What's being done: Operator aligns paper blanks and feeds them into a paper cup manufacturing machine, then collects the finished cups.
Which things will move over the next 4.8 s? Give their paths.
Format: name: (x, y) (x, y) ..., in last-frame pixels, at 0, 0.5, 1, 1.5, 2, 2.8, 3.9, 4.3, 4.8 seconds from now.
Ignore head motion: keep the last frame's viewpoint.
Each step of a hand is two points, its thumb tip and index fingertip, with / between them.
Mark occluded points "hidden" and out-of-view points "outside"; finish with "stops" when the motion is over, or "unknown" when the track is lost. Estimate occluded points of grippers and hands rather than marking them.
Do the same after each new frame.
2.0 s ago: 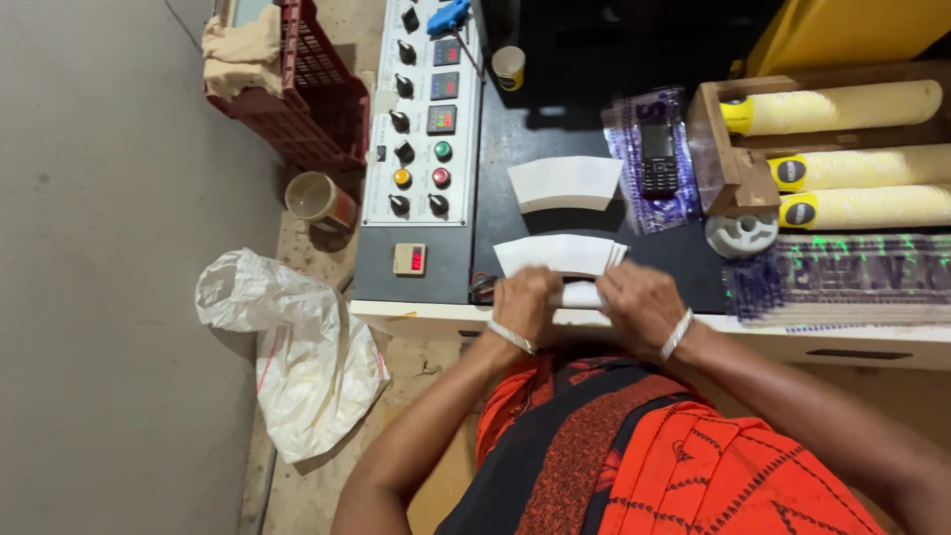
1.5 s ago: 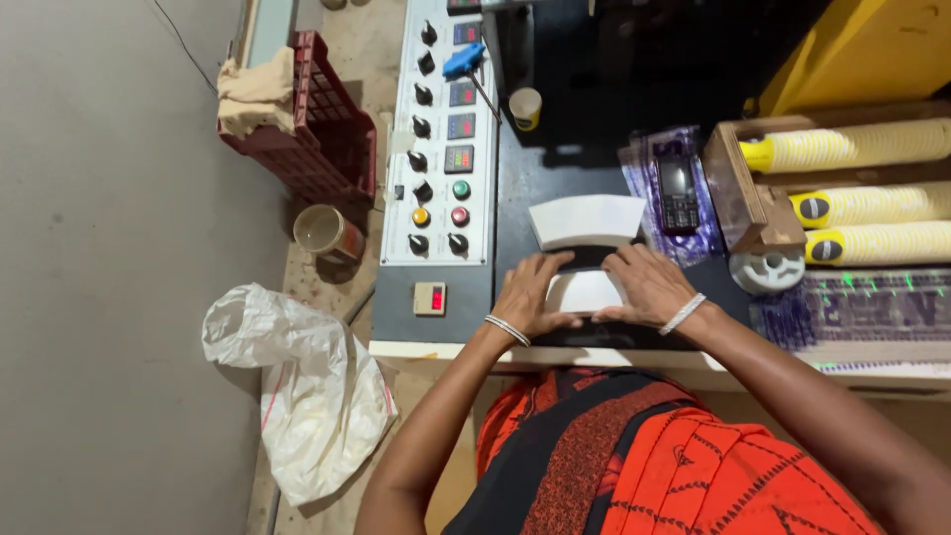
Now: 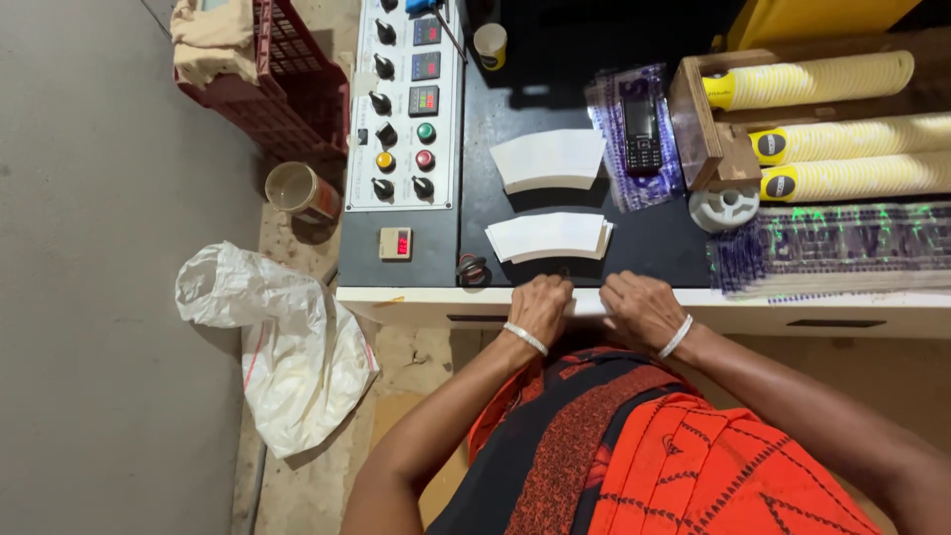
thin batch of white paper blanks: (588, 303) (547, 243) hidden hidden hidden hidden hidden hidden hidden
thin batch of white paper blanks: hidden hidden (548, 161) (574, 204) (590, 297) (552, 239) hidden hidden hidden
thin batch of white paper blanks: hidden hidden hidden hidden hidden hidden (546, 166) (594, 268) (585, 292)
left hand: (559, 297)/(562, 291) (524, 269)/(521, 227) (512, 183)/(519, 138) (521, 217)/(535, 180) (557, 318)/(570, 276) (522, 250)/(524, 240) (509, 186)/(526, 144) (541, 280)/(558, 234) (552, 305)/(561, 279)
right hand: (606, 312)/(615, 298) (564, 267)/(575, 228) (568, 188)/(576, 133) (581, 232)/(593, 177) (609, 321)/(613, 273) (574, 260)/(584, 244) (556, 188)/(562, 142) (601, 284)/(613, 228) (601, 313)/(603, 269)

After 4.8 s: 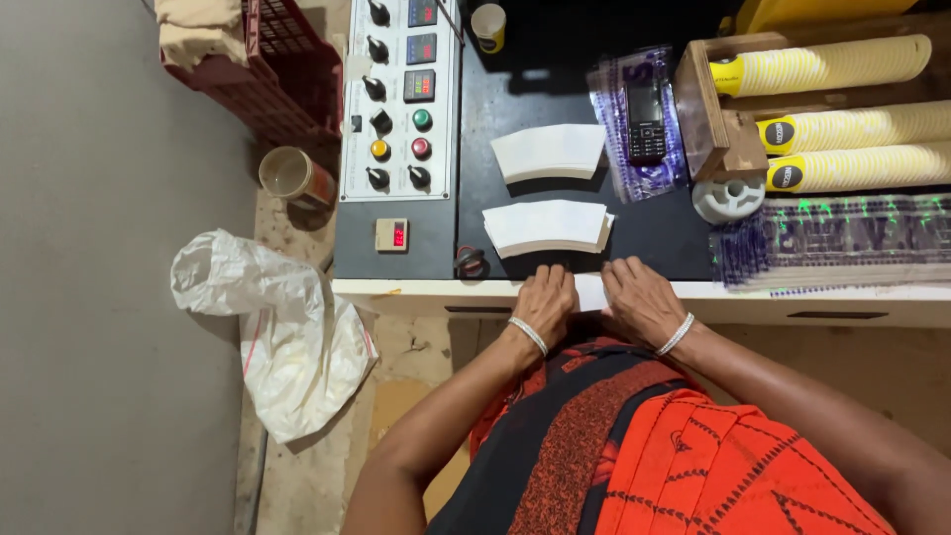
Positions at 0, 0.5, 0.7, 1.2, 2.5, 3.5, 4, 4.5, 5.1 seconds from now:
thick stack of white paper blanks: (547, 226) (547, 226) (547, 226) (550, 237) (557, 268) (569, 232) (567, 229) (574, 235) (580, 235)
thin batch of white paper blanks: (590, 291) (586, 298) (574, 269) (551, 225) hidden hidden hidden hidden hidden
left hand: (557, 304)/(565, 278) (551, 297)/(558, 285) (541, 259)/(545, 258) (536, 260)/(530, 207) (529, 310)/(547, 230) (554, 266)/(546, 175) (572, 279)/(549, 169) (550, 269)/(562, 183) (545, 271)/(552, 207)
right hand: (606, 312)/(608, 267) (605, 303)/(614, 289) (592, 271)/(606, 269) (571, 239)/(572, 202) (576, 307)/(575, 236) (581, 263)/(577, 188) (571, 270)/(587, 215) (602, 265)/(596, 194) (618, 270)/(616, 215)

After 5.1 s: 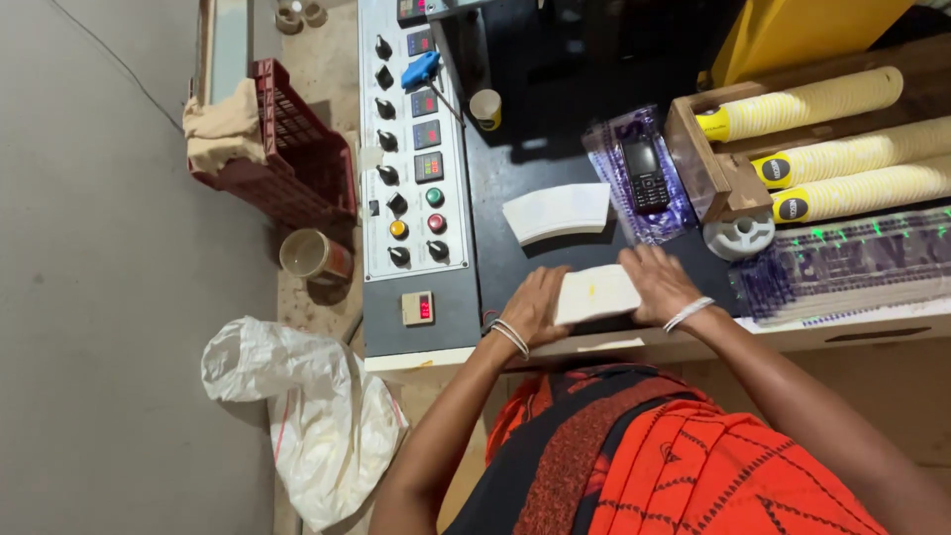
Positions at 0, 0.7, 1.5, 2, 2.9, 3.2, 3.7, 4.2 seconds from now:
thick stack of white paper blanks: (596, 294) (604, 313) (577, 240) (529, 161) (585, 261) (603, 178) (634, 301) (586, 307)
left hand: (568, 332)/(564, 270) (590, 348)/(560, 304) (562, 280)/(525, 244) (528, 197)/(481, 195) (499, 238)/(554, 212) (631, 271)/(561, 224) (589, 341)/(600, 247) (595, 337)/(575, 264)
right hand: (638, 322)/(626, 269) (619, 342)/(639, 273) (594, 274)/(625, 207) (525, 337)/(582, 223) (581, 289)/(637, 203) (606, 198)/(670, 152) (635, 334)/(658, 272) (594, 337)/(580, 277)

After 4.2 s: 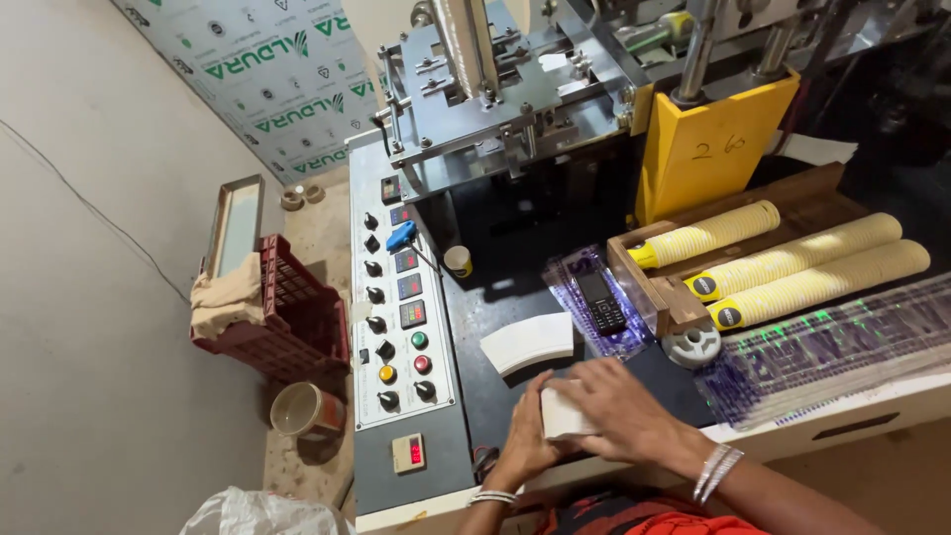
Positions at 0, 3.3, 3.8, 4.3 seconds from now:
thick stack of white paper blanks: (565, 412) hidden hidden (616, 414)

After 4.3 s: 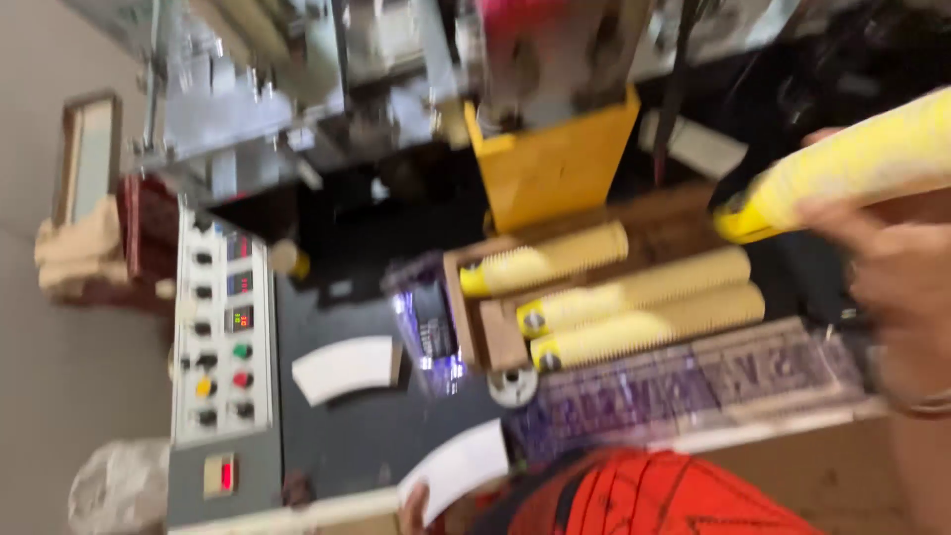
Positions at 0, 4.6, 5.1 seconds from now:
thick stack of white paper blanks: (455, 465) (443, 515) (447, 518)
long stack of yellow paper cups: (847, 166) (626, 354) (626, 354)
yellow paper cup: hidden (784, 274) (772, 296)
left hand: (417, 516)/(423, 493) outside/(412, 506) outside/(412, 513)
right hand: (787, 266)/(817, 216) (801, 288)/(799, 275) (829, 281)/(834, 274)

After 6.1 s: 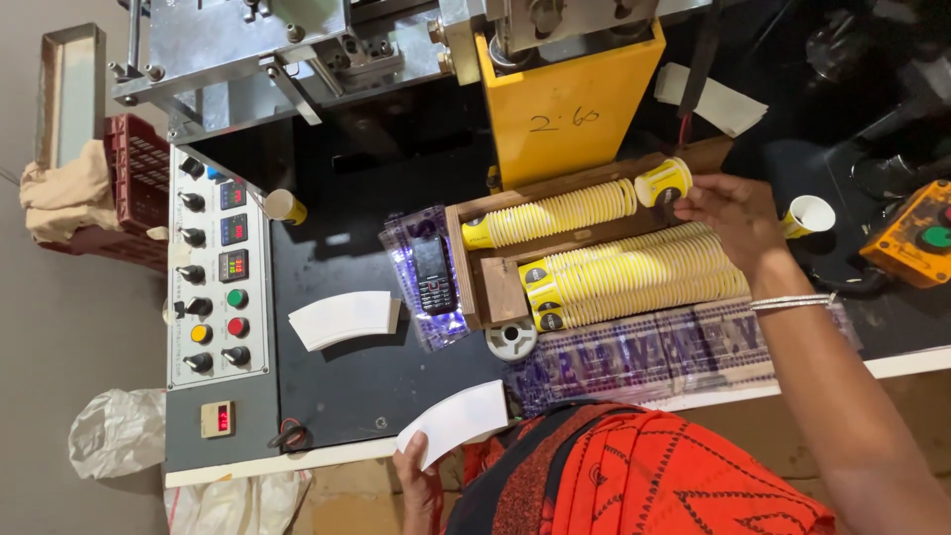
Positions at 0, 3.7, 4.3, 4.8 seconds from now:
short stack of yellow paper cups: hidden (826, 55) (692, 194) (592, 230)
left hand: (416, 437)/(425, 419) (436, 432)/(441, 413) (432, 438)/(440, 419) (429, 430)/(435, 411)
right hand: (695, 190)/(687, 182) (814, 102)/(877, 15) (709, 214)/(693, 202) (621, 246)/(625, 232)

